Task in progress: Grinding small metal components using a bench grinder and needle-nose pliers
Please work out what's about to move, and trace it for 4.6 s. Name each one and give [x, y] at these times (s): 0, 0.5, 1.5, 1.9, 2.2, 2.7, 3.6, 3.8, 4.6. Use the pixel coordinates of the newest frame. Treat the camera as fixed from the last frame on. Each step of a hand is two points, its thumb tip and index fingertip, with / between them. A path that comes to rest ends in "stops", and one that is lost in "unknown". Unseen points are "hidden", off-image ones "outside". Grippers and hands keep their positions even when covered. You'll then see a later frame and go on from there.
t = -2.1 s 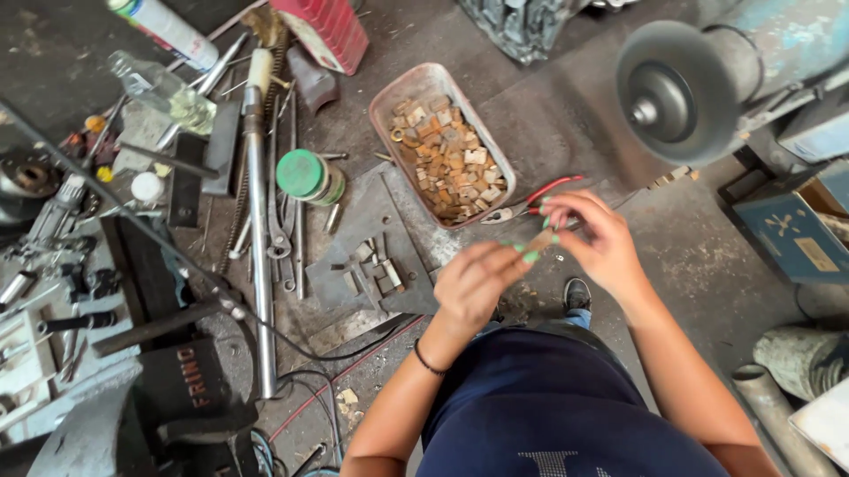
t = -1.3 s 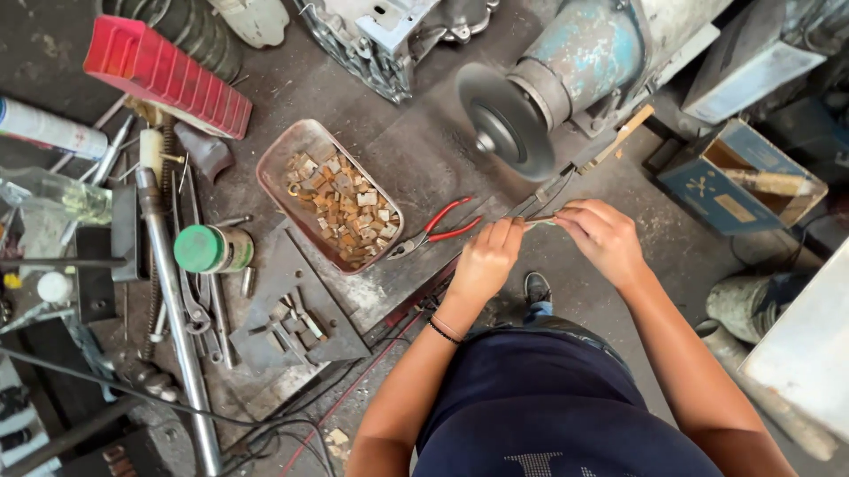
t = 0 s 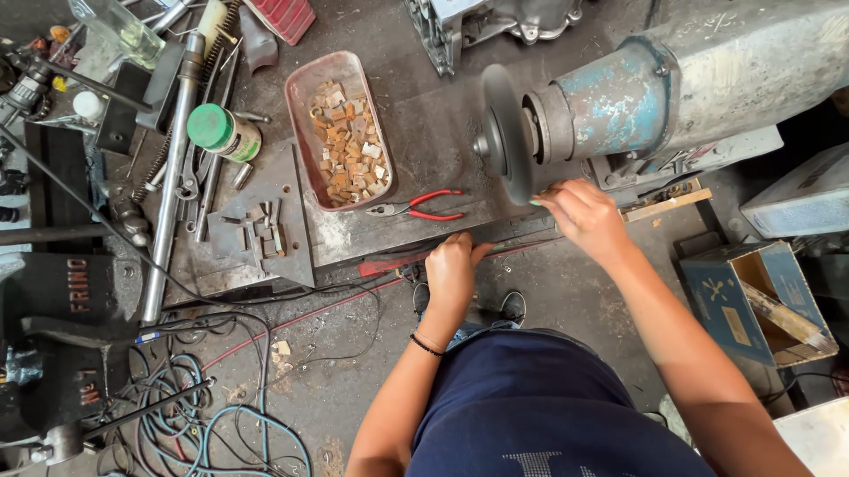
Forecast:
small flat steel strip: [535, 200] [533, 243] [525, 209] [523, 206] [522, 207] [522, 223] [514, 214] stops
left hand: [492, 250]/[469, 255] [521, 255]/[522, 235] [508, 214]/[507, 206] [506, 212]/[505, 205] [504, 212]/[504, 205] [507, 232]/[508, 222] [502, 215]/[503, 207] stops
right hand: [542, 197]/[543, 201] [551, 246]/[552, 247] [534, 201]/[536, 204] [534, 200]/[537, 205] [535, 202]/[536, 205] [537, 221]/[538, 221] [528, 206]/[555, 223] stops

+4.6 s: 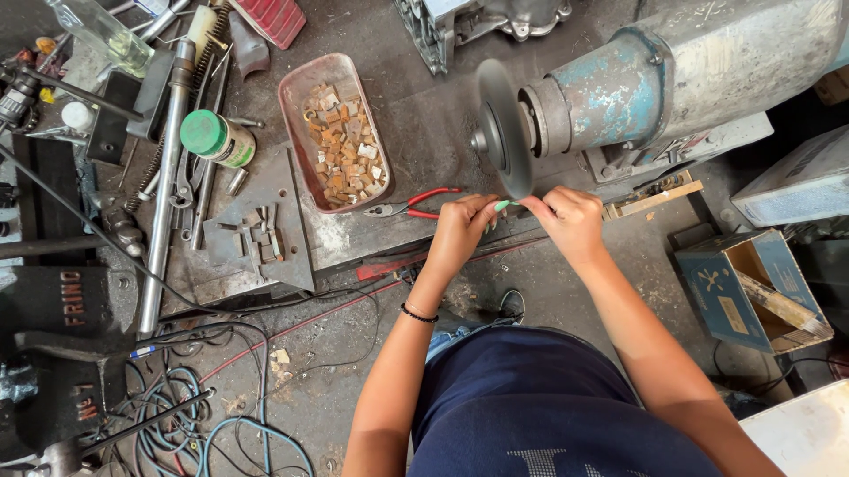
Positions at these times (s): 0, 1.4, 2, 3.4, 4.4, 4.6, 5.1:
small flat steel strip: [513, 203] [506, 217] [523, 255] [393, 288] [197, 252] [203, 242] [203, 242]
left hand: [499, 203]/[502, 201] [487, 219]/[489, 209] [515, 263]/[515, 245] [414, 290]/[410, 270] [225, 242]/[220, 243] [225, 244]/[212, 241] [294, 180]/[289, 167]
right hand: [524, 195]/[555, 217] [522, 217]/[557, 235] [539, 263]/[530, 265] [432, 275]/[423, 273] [410, 217]/[410, 194] [416, 218]/[418, 194] [383, 200]/[379, 184]

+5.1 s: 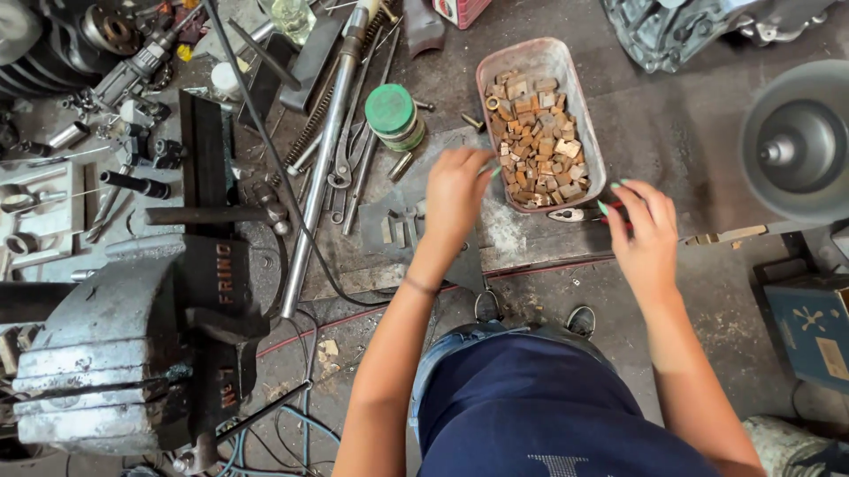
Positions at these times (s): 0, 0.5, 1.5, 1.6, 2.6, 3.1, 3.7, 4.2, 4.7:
red-handled pliers: [593, 215] [598, 216] [517, 239] [517, 240] [532, 235] stops
plastic tub of rusty metal pieces: [540, 126] [540, 126] [540, 126] [540, 126] [540, 126] [540, 126] [540, 126] [540, 126] [542, 93]
small rusty metal square: hidden hidden [565, 237] [568, 238] [598, 216] [614, 204] stops
small rusty metal square: hidden hidden hidden hidden hidden [613, 159] [636, 203] stops
pale rectangular metal piece: hidden hidden hidden hidden hidden hidden hidden [572, 142] [614, 97]
left hand: [494, 173]/[494, 158] [514, 136]/[527, 130] [569, 248]/[569, 221] [575, 250]/[575, 215] [505, 278]/[499, 256] [504, 276]/[501, 256] [516, 272]/[515, 250] [542, 222]/[547, 203] [539, 180]/[546, 172]
right hand: [606, 205]/[615, 188] [617, 225]/[621, 207] [569, 253]/[573, 235] [573, 253]/[576, 238] [570, 182]/[570, 172] [601, 165]/[612, 156] [630, 199]/[633, 187] [570, 190]/[570, 182] [613, 119]/[615, 106]

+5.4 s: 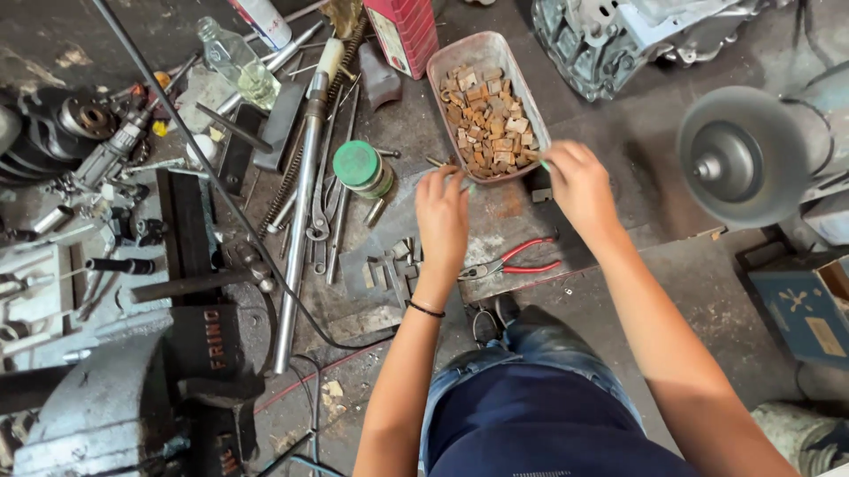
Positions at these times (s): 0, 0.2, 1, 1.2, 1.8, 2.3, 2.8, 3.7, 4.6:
rusty rectangular metal piece: hidden hidden hidden hidden [578, 172] [570, 200] stops
left hand: [472, 187]/[466, 172] [463, 192]/[460, 177] [522, 201]/[521, 187] [538, 206]/[544, 182] [540, 216]/[538, 199] [539, 222]/[531, 206] [545, 228]/[538, 210] [526, 240]/[525, 227] [552, 241]/[548, 210]
right hand: [547, 165]/[536, 157] [509, 141]/[496, 135] [528, 144]/[531, 138] [516, 142]/[507, 131] [578, 179]/[585, 162] [580, 197]/[585, 178] [525, 153]/[516, 143] [507, 150]/[483, 150] [548, 128]/[527, 123]

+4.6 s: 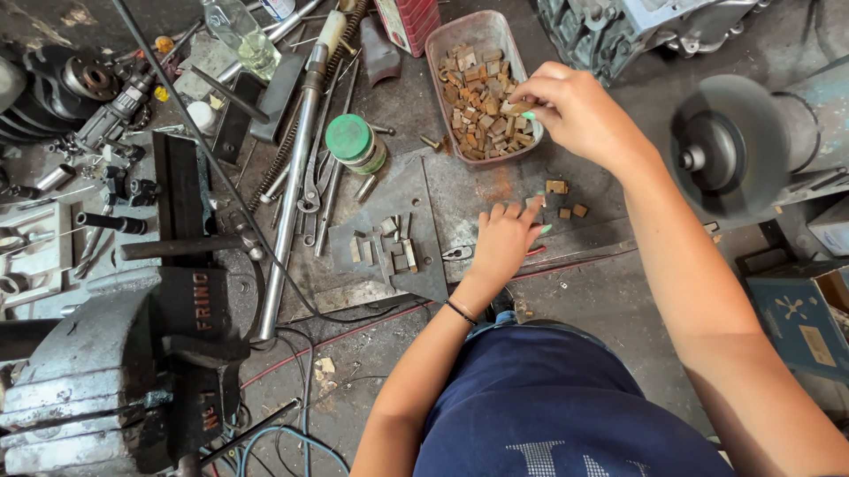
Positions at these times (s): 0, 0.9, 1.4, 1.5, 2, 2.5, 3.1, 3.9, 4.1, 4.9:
tan rusty metal piece: [515, 106] [575, 177] [582, 193] stops
left hand: [539, 229]/[537, 198] [535, 239]/[532, 220] [505, 145]/[507, 120] [507, 145]/[509, 118] [506, 140]/[505, 123] [494, 131]/[500, 126] [513, 196]/[509, 186] [497, 120]/[487, 117] [500, 177]/[497, 179] [477, 134]/[481, 124]
right hand: [536, 111]/[515, 105] [575, 185]/[574, 167] [578, 204]/[584, 194] [581, 210]/[585, 200] [566, 222]/[568, 213] [565, 215]/[566, 209] [575, 210]/[576, 205] [558, 164]/[559, 157] [518, 118]/[520, 109] [536, 189]/[535, 177]

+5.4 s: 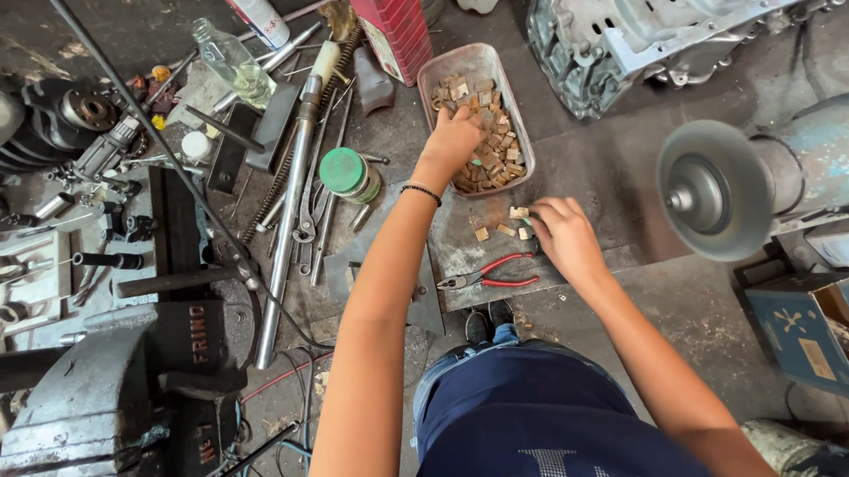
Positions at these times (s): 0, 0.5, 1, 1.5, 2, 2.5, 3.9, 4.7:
red-handled pliers: [479, 276] [475, 272] [481, 272] [487, 268] [531, 303] [551, 303] [692, 305] [696, 295]
brownish flat metal square: hidden [463, 164] [476, 215] [464, 225] [497, 252] [519, 267] [688, 260] [688, 248]
left hand: [473, 160]/[476, 138] [476, 172]/[466, 159] [472, 222]/[474, 216] [469, 240]/[467, 215] [501, 269]/[491, 243] [517, 281]/[527, 263] [734, 360]/[676, 306] [752, 343]/[710, 309]
right hand: [532, 222]/[530, 212] [506, 283]/[494, 267] [499, 270]/[496, 267] [499, 285]/[499, 284] [514, 318]/[517, 326] [546, 323]/[584, 339] [664, 306]/[661, 325] [660, 294]/[660, 311]

